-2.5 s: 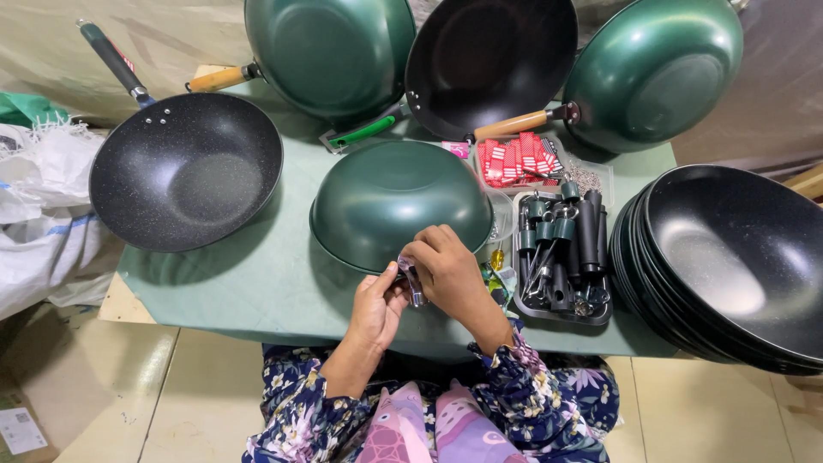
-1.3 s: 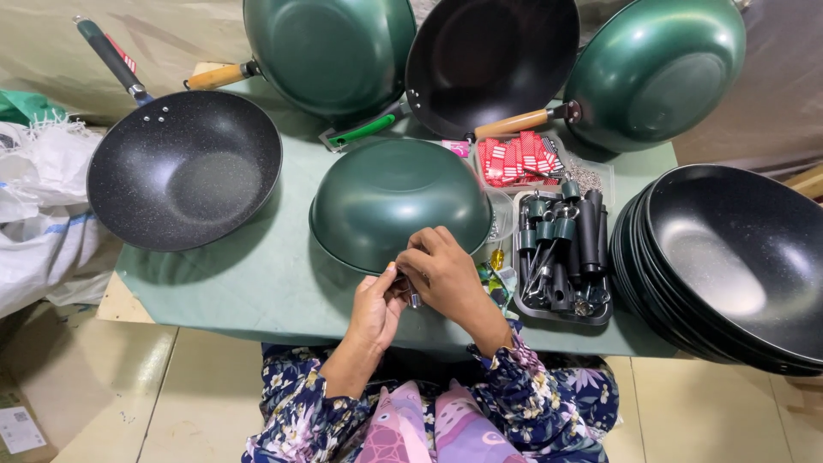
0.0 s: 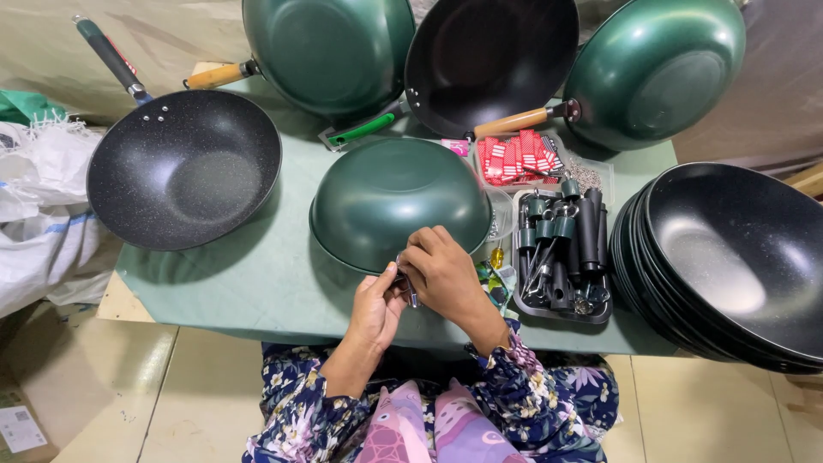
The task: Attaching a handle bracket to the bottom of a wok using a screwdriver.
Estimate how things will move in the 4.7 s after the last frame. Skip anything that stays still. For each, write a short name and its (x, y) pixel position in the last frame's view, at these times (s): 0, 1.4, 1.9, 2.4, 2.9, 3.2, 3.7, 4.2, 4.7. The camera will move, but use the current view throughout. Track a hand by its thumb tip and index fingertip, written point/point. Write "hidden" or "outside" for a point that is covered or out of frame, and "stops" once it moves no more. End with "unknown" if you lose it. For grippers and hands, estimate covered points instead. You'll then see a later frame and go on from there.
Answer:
metal handle bracket: (410, 291) (412, 293) (410, 291) (408, 282) (410, 277) stops
right hand: (401, 263)/(407, 265) (402, 263)/(405, 264) (401, 260)/(406, 264) (405, 265)/(403, 260) (412, 255)/(406, 251) (407, 250)/(409, 252) (417, 245)/(415, 249) (419, 259)/(420, 256) (416, 258)/(423, 256)

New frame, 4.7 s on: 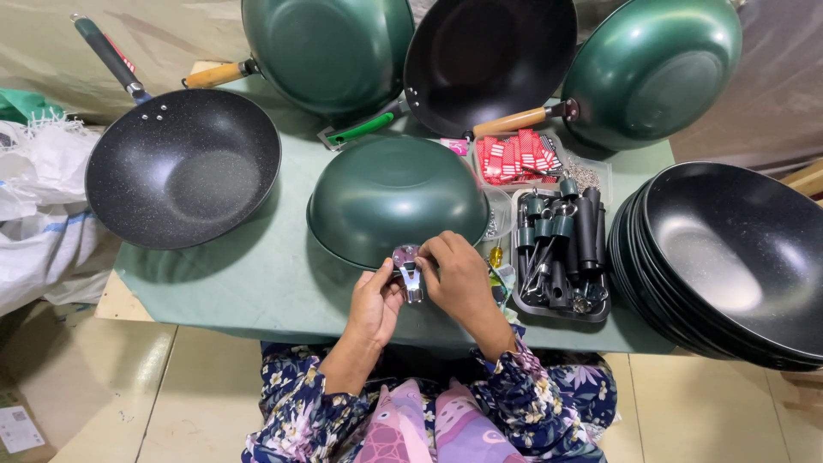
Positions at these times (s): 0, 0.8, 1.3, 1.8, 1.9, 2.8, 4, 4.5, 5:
green wok with black interior, no handle: (396, 201) (394, 201) (395, 201) (395, 200) (395, 200) (387, 200) (392, 214) (400, 239) (391, 256)
metal handle bracket: (409, 273) (402, 275) (405, 287) (398, 271) (398, 271) (397, 262) (505, 224) (516, 231) (516, 231)
left hand: (389, 262)/(387, 268) (385, 263)/(385, 272) (384, 262)/(385, 273) (383, 261)/(382, 274) (384, 260)/(381, 276) (370, 257)/(373, 261) (488, 196)/(473, 210) (494, 243)/(489, 246) (460, 303)/(461, 301)
right hand: (416, 259)/(422, 256) (395, 263)/(398, 264) (395, 262)/(399, 264) (394, 261)/(403, 263) (394, 262)/(402, 264) (465, 223)/(453, 182) (477, 278)/(488, 244) (459, 297)/(467, 280) (456, 303)/(454, 300)

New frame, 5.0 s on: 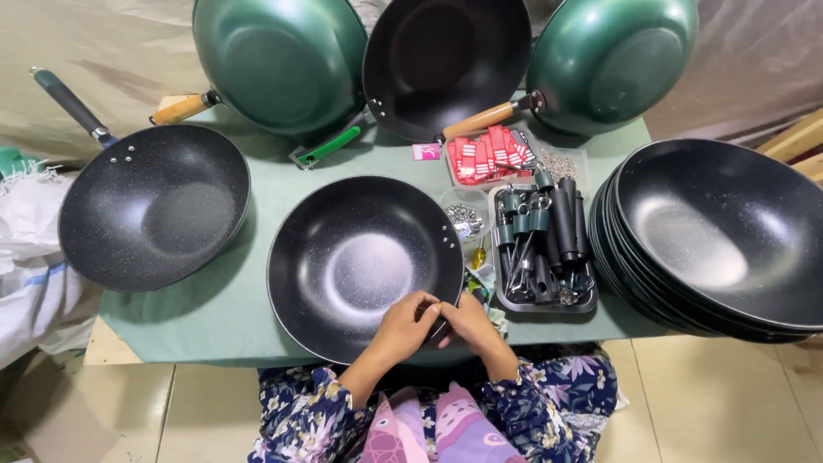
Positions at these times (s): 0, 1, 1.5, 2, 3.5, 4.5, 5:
yellow-handled screwdriver: (478, 257) (481, 257) (482, 256) (496, 262) (403, 255) (403, 248) (402, 246)
left hand: (436, 308)/(438, 306) (441, 337)/(437, 316) (440, 338)/(437, 316) (440, 339)/(437, 319) (389, 273)/(387, 261) (381, 265)/(378, 253) (384, 260)/(373, 254)
right hand: (437, 308)/(435, 304) (471, 262)/(475, 256) (475, 263)/(474, 249) (486, 265)/(482, 254) (456, 268)/(489, 224) stops

